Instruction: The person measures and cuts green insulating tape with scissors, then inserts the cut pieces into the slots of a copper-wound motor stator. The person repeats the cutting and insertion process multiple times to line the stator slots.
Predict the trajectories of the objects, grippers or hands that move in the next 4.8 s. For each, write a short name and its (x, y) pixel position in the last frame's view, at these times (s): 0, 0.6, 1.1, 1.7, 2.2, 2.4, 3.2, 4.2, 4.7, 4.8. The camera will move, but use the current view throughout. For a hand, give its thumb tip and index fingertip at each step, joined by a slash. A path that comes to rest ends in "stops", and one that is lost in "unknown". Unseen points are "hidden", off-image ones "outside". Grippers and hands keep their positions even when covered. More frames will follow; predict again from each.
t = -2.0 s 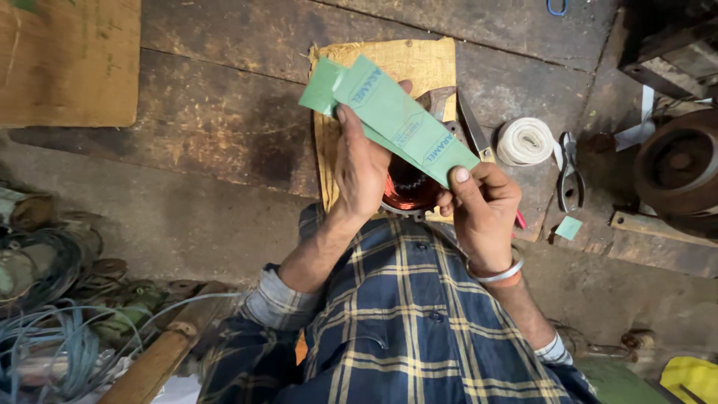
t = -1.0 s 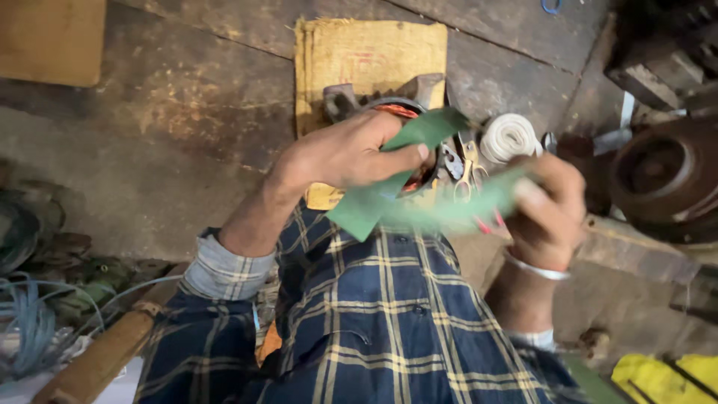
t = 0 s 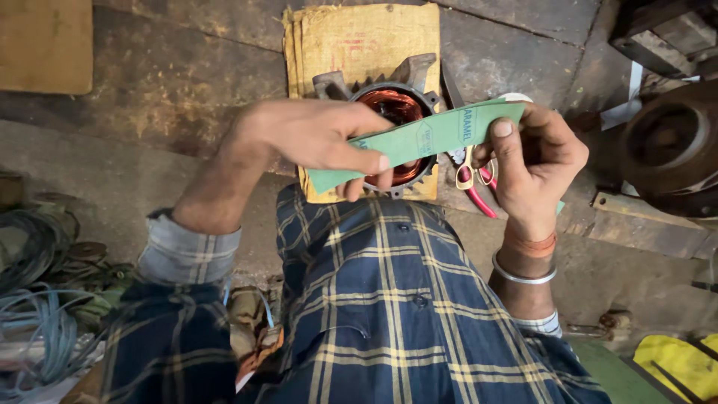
green insulating strip with blue print: (420, 139) (512, 59) (423, 68) (354, 105) (338, 97) (380, 101) (367, 111) (378, 124) (352, 136) (351, 136)
green insulating strip with blue print: (409, 137) (417, 112) (422, 62) (372, 50) (333, 91) (369, 91) (356, 105) (369, 121) (346, 124) (345, 125)
left hand: (383, 168)/(391, 176) (383, 112)/(405, 159) (416, 131)/(434, 130) (383, 112)/(398, 80) (346, 63)/(337, 32) (319, 20)/outside (410, 114)/(418, 113) (377, 117)/(405, 132) (418, 143)/(423, 143) (417, 145)/(426, 140)
right hand: (504, 120)/(503, 115) (570, 110)/(559, 105) (480, 135)/(470, 139) (416, 146)/(418, 151) (423, 147)/(419, 142) (450, 147)/(443, 145) (450, 141)/(445, 132) (455, 138)/(452, 137) (438, 145)/(434, 136) (438, 143)/(432, 132)

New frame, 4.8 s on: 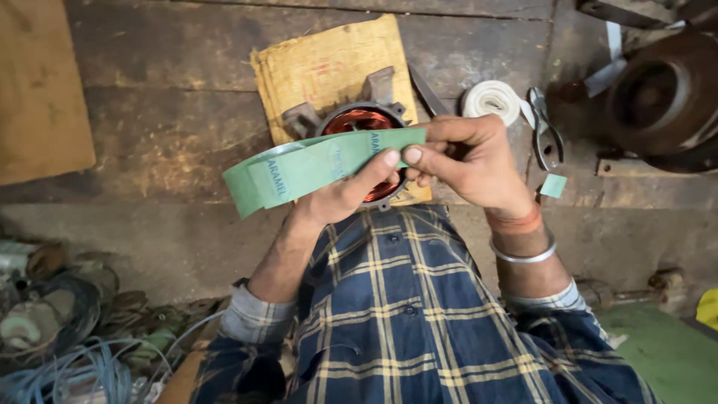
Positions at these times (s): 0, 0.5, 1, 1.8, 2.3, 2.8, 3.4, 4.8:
green insulating strip with blue print: (329, 160) (292, 155) (305, 152) (346, 159) (345, 165) (354, 168) (350, 166) (342, 161)
green insulating strip with blue print: (321, 151) (289, 151) (298, 145) (338, 150) (338, 157) (348, 161) (343, 158) (335, 153)
large brass-handled scissors: (432, 101) (449, 127) (452, 154) (462, 196) (460, 194) (461, 196) (458, 199) (460, 189)
left hand: (391, 158)/(402, 149) (360, 136)/(367, 114) (381, 134)/(391, 119) (436, 156)/(432, 145) (434, 160)/(430, 147) (436, 154)/(424, 165) (425, 161)/(422, 159) (421, 169)/(416, 165)
right hand: (413, 150)/(406, 141) (458, 171)/(465, 154) (451, 186)/(465, 185) (430, 264)/(440, 248) (428, 260)/(436, 246) (423, 253)/(436, 245) (420, 240)/(437, 244) (430, 228)/(461, 236)

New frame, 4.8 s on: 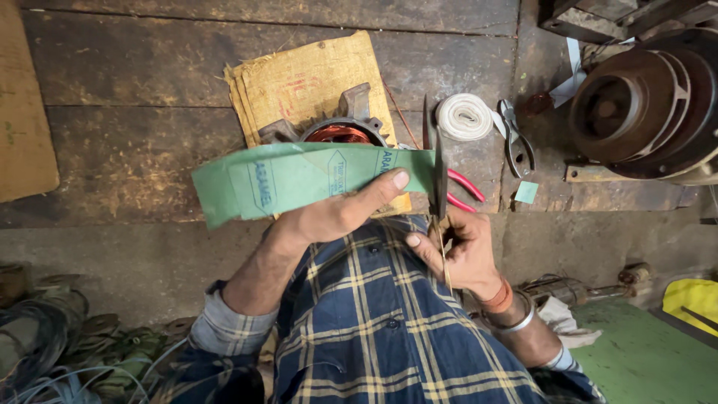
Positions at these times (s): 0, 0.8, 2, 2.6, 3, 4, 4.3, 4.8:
green insulating strip with blue print: (320, 177) (317, 169) (333, 172) (361, 128) (366, 93) (386, 82) (405, 68) (452, 70)
green insulating strip with blue print: (313, 169) (310, 162) (328, 164) hidden hidden hidden hidden hidden
large brass-handled scissors: (438, 200) (448, 204) (455, 199) (497, 147) (489, 152) (470, 151) (443, 182) (435, 198)
left hand: (398, 184)/(394, 179) (396, 190)/(401, 181) (398, 202)/(403, 187) (415, 167)/(423, 162) (364, 114)/(370, 88) (378, 99)/(381, 105) (394, 76)/(396, 89) (442, 75)/(429, 73)
right hand: (410, 239)/(441, 246) (434, 230)/(469, 230) (454, 238)/(481, 232) (432, 188)/(426, 207) (414, 187)/(408, 207) (407, 190)/(401, 205) (403, 227)/(412, 227) (397, 245)/(406, 243)

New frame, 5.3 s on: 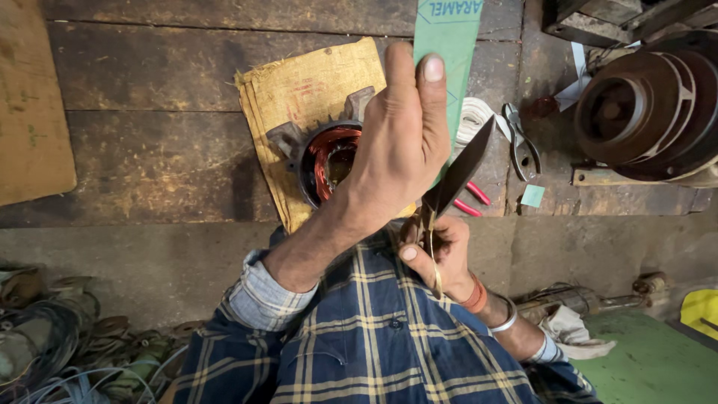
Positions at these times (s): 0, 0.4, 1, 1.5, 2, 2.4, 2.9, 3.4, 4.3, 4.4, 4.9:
green insulating strip with blue print: (447, 67) (450, 64) (447, 71) (444, 90) (445, 112) (445, 128) (442, 143) (438, 151) (430, 160) (439, 166) (446, 163)
large brass-handled scissors: (436, 202) (437, 203) (433, 205) (433, 202) (438, 191) (441, 186) (444, 177) (444, 174) (440, 202) (444, 200) (449, 196)
left hand: (439, 77)/(430, 81) (441, 75)/(429, 75) (439, 85)/(424, 84) (432, 103)/(421, 104) (433, 131)/(422, 135) (433, 142)/(418, 145) (434, 154)/(420, 158) (430, 163)/(416, 166) (425, 167)/(413, 165) (431, 172)/(416, 173) (438, 174)/(420, 174)
right hand: (402, 246)/(409, 244) (402, 247)/(410, 243) (398, 234)/(411, 242) (393, 230)/(404, 237) (394, 227)/(409, 239) (402, 224)/(404, 223) (400, 216)/(403, 214) (397, 217)/(406, 218) (409, 240)/(413, 236) (410, 240)/(411, 228) (412, 230)/(417, 225)

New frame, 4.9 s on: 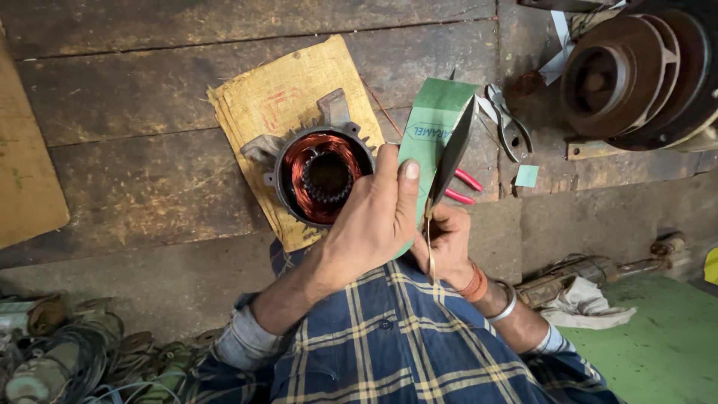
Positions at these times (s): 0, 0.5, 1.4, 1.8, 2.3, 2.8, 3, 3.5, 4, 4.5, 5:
green insulating strip with blue print: (424, 159) (422, 165) (425, 170) (422, 171) (422, 173) (421, 184) (414, 188) (404, 195) (389, 202) (392, 209) (393, 216)
large brass-handled scissors: (438, 189) (436, 193) (442, 193) (446, 187) (459, 186) (470, 189) (472, 188) (469, 184) (479, 177) (457, 199) (464, 199)
left hand: (417, 172)/(400, 172) (414, 177)/(398, 179) (416, 183)/(401, 181) (413, 181)/(400, 175) (411, 180)/(407, 168) (414, 193)/(398, 186) (413, 187)/(400, 177) (404, 188)/(391, 182) (398, 186)/(398, 193) (404, 188)/(413, 188) (402, 196)/(410, 198)
right hand: (403, 227)/(408, 221) (405, 229)/(411, 228) (416, 222)/(421, 227) (421, 220)/(428, 227) (434, 219)/(453, 227) (451, 221)/(477, 227) (457, 212)/(490, 220) (462, 214)/(502, 217) (476, 231)/(480, 226) (451, 250)/(461, 239) (456, 246)/(481, 239)

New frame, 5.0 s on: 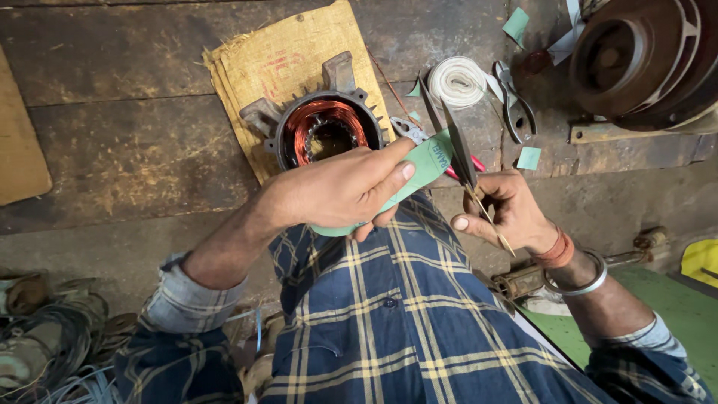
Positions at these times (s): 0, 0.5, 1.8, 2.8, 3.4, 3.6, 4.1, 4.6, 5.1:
green insulating strip with blue print: (398, 189) (399, 190) (390, 189) (383, 195) (376, 183) (360, 118) (355, 116) (355, 123) (349, 124)
large brass-handled scissors: (467, 177) (460, 182) (451, 189) (443, 193) (438, 182) (467, 143) (439, 115) stops
left hand: (409, 166)/(415, 172) (410, 171)/(416, 176) (405, 166)/(419, 174) (398, 172)/(410, 181) (387, 162)/(408, 165) (358, 90)/(379, 85) (309, 104)/(382, 101) (317, 97)/(366, 80) (313, 100)/(363, 80)
right hand: (457, 224)/(483, 219) (446, 218)/(481, 221) (437, 231)/(462, 230) (430, 229)/(457, 237) (431, 225)/(443, 230) (452, 187)/(440, 200) (397, 173)/(398, 183) stops

